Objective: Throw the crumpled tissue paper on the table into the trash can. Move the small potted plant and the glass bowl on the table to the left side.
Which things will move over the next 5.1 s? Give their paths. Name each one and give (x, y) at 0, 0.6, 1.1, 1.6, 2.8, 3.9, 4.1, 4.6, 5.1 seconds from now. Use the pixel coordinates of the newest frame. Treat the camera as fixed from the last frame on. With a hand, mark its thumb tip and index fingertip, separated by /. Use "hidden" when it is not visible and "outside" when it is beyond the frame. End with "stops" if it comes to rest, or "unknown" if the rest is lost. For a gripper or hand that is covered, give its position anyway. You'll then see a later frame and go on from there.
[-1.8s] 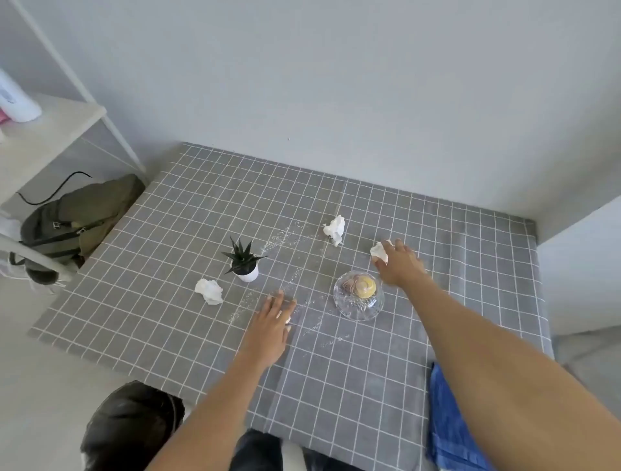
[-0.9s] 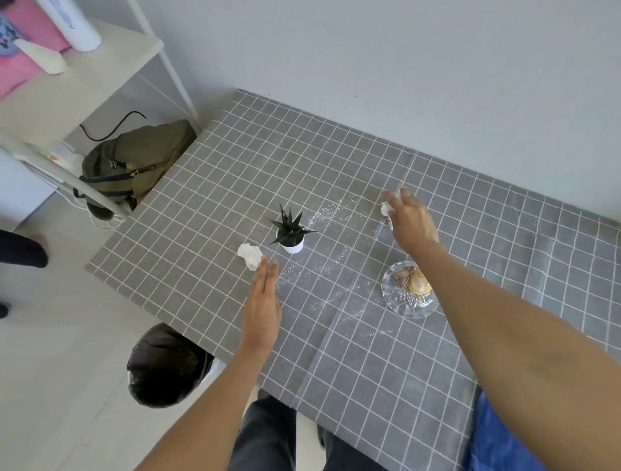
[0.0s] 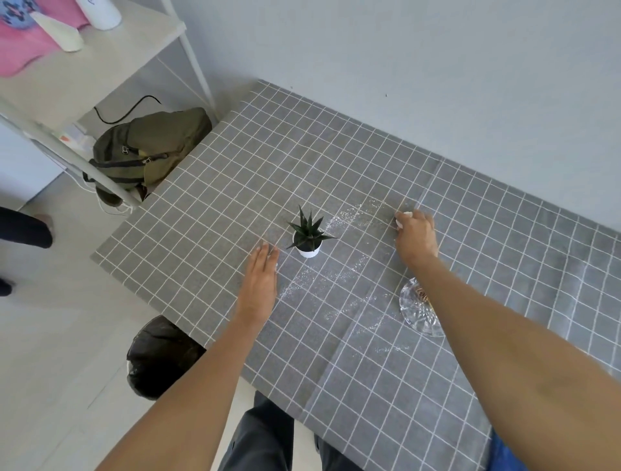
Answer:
crumpled white tissue: (403, 219) (357, 259) (284, 293) (150, 320) (190, 335) (199, 344) stops
crumpled white tissue: hidden hidden hidden hidden (144, 366) (178, 354) (178, 354) (178, 354) hidden
left hand: (267, 275)/(272, 248) (242, 303)/(246, 272) (165, 358)/(157, 325) (18, 413)/(12, 379) (111, 373)/(109, 361) (100, 369)/(90, 357) (65, 375)/(56, 360) outside (68, 339)/(58, 298)
right hand: (410, 230)/(400, 214) (366, 282)/(351, 260) (278, 335)/(257, 314) (101, 362)/(82, 342) (143, 358)/(135, 338) (138, 347)/(136, 326) (104, 351)/(104, 328) (21, 352)/(21, 315) (146, 343)/(163, 300)

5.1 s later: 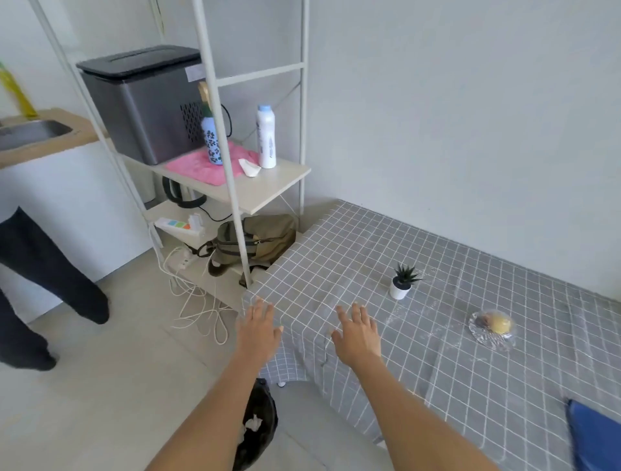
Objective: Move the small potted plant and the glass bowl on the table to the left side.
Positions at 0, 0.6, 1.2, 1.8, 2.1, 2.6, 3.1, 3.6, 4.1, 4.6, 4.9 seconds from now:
small plant in white pot: (402, 284) (402, 284) (402, 284) (402, 284) (403, 283) (401, 283) (380, 277) (342, 266) (324, 266) stops
glass bowl with ornaments: (492, 329) (492, 329) (492, 329) (491, 327) (491, 327) (490, 325) (461, 301) (390, 261) (350, 247) (340, 245) (339, 245)
left hand: (280, 322)/(270, 298) (400, 330)/(389, 308) (392, 304)/(379, 285) (414, 300)/(399, 286) (417, 296)/(401, 280) (413, 292)/(401, 280) (392, 284)/(379, 271) (355, 269)/(342, 260) (337, 266)/(324, 258) stops
right hand: (333, 325)/(341, 300) (464, 352)/(472, 331) (486, 322)/(508, 306) (469, 323)/(509, 314) (465, 325)/(511, 314) (469, 323)/(509, 313) (443, 301)/(475, 288) (377, 268)/(398, 247) (340, 253)/(355, 234) (332, 254)/(345, 229) (332, 254)/(345, 229)

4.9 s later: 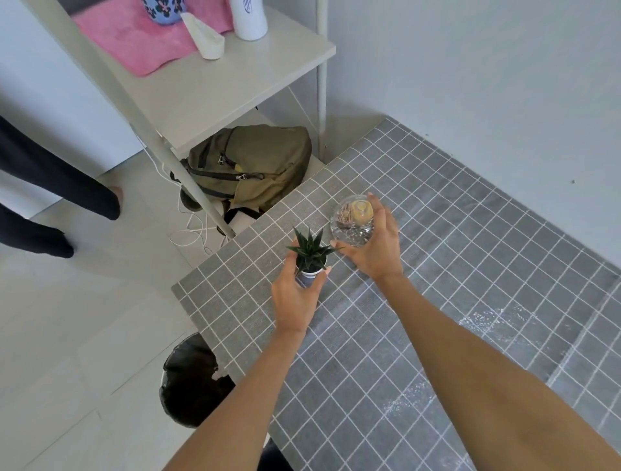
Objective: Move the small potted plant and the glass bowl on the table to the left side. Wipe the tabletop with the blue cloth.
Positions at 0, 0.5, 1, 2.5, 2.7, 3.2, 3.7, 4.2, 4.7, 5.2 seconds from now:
small plant in white pot: (310, 259) (308, 251) (305, 243) stops
blue cloth: hidden hidden hidden outside outside outside outside (453, 417) (454, 420) (455, 433)
left hand: (329, 269)/(307, 250) (326, 271)/(293, 235) (316, 315)/(297, 283) outside outside outside (413, 419)/(417, 369) (385, 329)/(394, 293) stops
right hand: (332, 242)/(370, 194) (334, 242)/(373, 190) (409, 285)/(438, 265) outside outside outside outside/(548, 469) (414, 377)/(444, 354) (426, 387)/(458, 365) (425, 393)/(459, 374)

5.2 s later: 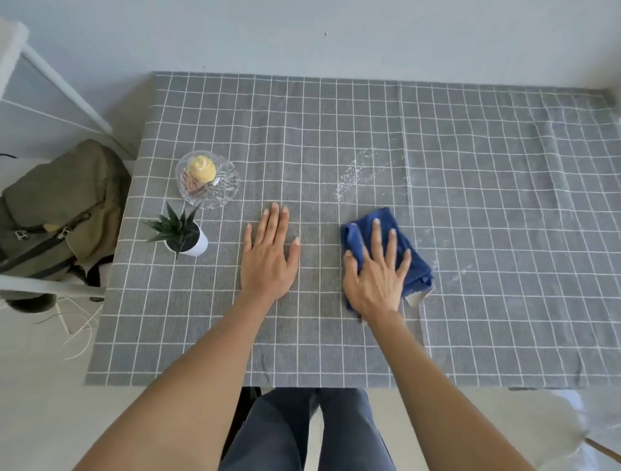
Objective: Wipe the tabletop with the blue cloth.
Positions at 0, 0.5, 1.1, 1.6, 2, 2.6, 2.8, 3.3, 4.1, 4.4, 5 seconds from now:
blue cloth: (384, 259) (425, 267) (430, 268) (408, 269) (466, 272) (356, 278) (336, 278) (372, 284) (377, 281) (369, 283) (361, 278)
left hand: (294, 240)/(281, 209) (288, 238)/(279, 209) (289, 240)/(281, 210) (289, 240)/(281, 209) (289, 239)/(280, 210) (269, 251)/(261, 220) (257, 255)/(251, 226) (254, 257)/(247, 226) (306, 268)/(302, 237) (299, 269)/(298, 239) (298, 270)/(298, 239)
right hand: (351, 254)/(360, 223) (397, 258)/(411, 235) (407, 260)/(414, 235) (376, 267)/(381, 237) (439, 263)/(451, 244) (327, 272)/(331, 253) (306, 283)/(312, 249) (348, 272)/(367, 246) (346, 275)/(357, 246) (342, 280)/(351, 251) (332, 277)/(341, 253)

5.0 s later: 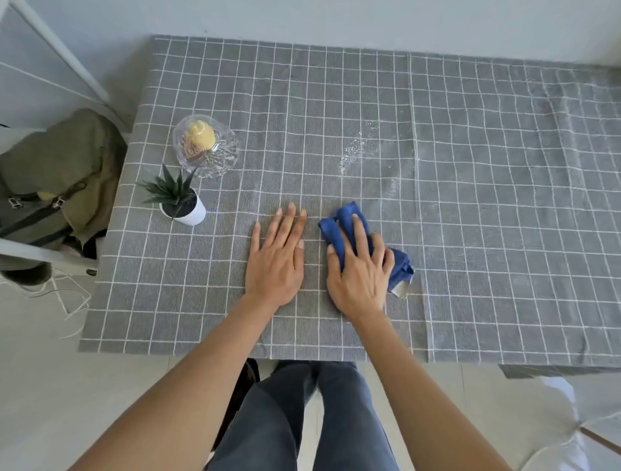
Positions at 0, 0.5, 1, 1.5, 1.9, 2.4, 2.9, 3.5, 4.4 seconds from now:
blue cloth: (364, 252) (385, 252) (353, 261) (382, 271) (379, 273) (380, 254) (358, 167) (378, 160) (349, 151)
left hand: (299, 241)/(300, 210) (300, 241)/(299, 210) (299, 241)/(298, 210) (300, 241)/(299, 210) (299, 241)/(298, 211) (301, 229)/(299, 200) (296, 143)/(295, 119) (293, 141)/(291, 114) (293, 140)/(291, 115)
right hand: (334, 249)/(344, 226) (358, 242)/(370, 225) (325, 263)/(334, 243) (351, 268)/(362, 248) (350, 268)/(359, 248) (351, 250)/(359, 232) (333, 154)/(341, 143) (352, 147)/(367, 132) (326, 141)/(338, 117)

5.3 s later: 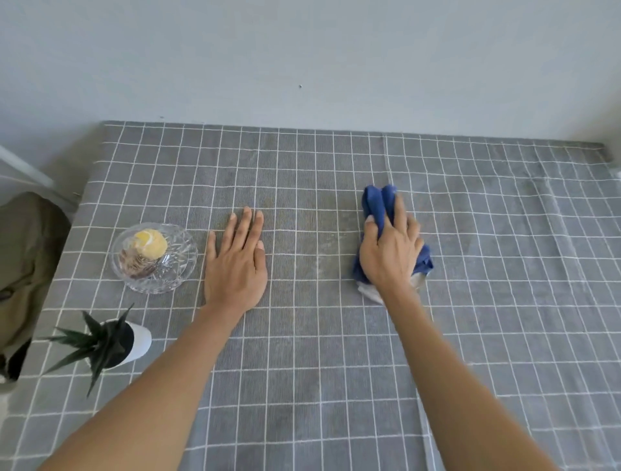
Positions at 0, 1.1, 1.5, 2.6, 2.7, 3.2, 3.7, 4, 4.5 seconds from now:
blue cloth: (390, 240) (372, 257) (365, 261) (362, 273) (357, 271) (345, 273) (381, 272) (355, 273) (358, 274)
left hand: (258, 243)/(254, 210) (263, 242)/(256, 211) (315, 293)/(297, 221) (262, 257)/(262, 223) stops
right hand: (374, 218)/(386, 199) (345, 244)/(353, 219) (337, 252)/(344, 224) (333, 256)/(347, 232) (326, 258)/(344, 232) (316, 266)/(320, 237) (355, 255)/(370, 230) (332, 263)/(341, 234) (330, 259)/(339, 237)

